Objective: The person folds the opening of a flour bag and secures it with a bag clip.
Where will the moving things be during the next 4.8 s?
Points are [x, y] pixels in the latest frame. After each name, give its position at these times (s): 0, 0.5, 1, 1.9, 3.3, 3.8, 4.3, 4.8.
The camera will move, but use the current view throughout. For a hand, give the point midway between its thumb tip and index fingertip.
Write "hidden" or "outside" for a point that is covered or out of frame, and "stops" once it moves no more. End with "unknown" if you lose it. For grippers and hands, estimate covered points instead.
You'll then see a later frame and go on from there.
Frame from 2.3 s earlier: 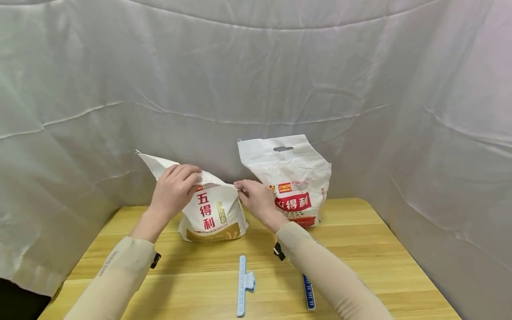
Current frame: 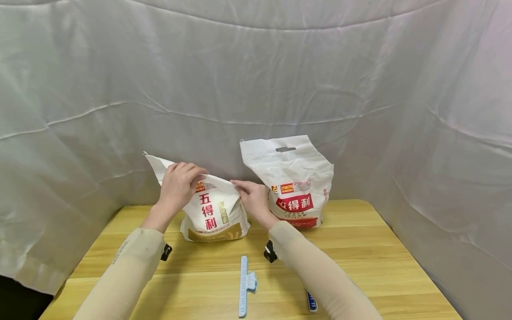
right hand: [235, 183] [235, 182] [236, 183] [248, 198] [250, 273] [252, 283] [254, 283] [255, 279]

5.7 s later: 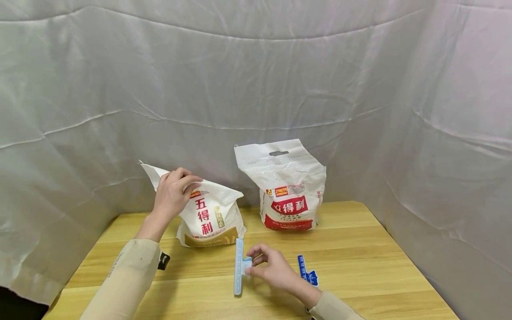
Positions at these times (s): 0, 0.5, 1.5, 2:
light blue bag clip: [241, 266] [240, 250] [245, 207] [245, 193]
right hand: [248, 263] [248, 247] [253, 205] [254, 191]

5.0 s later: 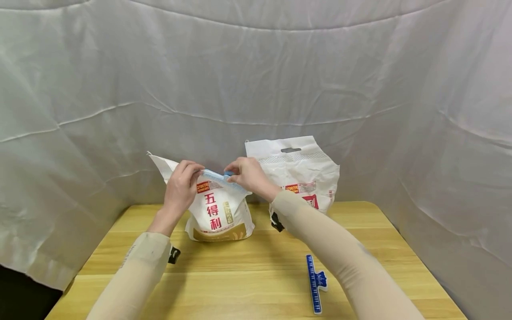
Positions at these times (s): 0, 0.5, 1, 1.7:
left hand: [203, 169] [203, 168] [206, 171] [222, 170]
right hand: [227, 176] [227, 175] [229, 174] [250, 172]

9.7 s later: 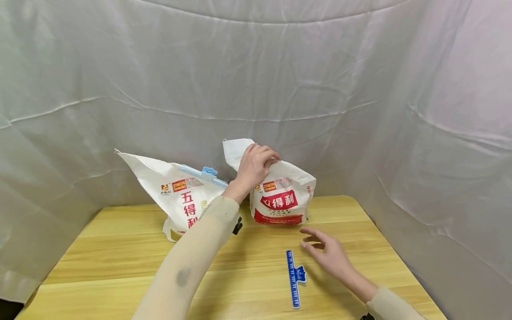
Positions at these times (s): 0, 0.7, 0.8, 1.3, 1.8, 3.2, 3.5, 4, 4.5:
dark blue bag clip: [295, 277] [295, 278] [295, 278] [295, 277] [295, 275] [296, 251] [300, 242] [308, 224] [313, 208]
right hand: [302, 236] [300, 267] [299, 270] [299, 274] [299, 272] [304, 247] [309, 238] [317, 222] [323, 207]

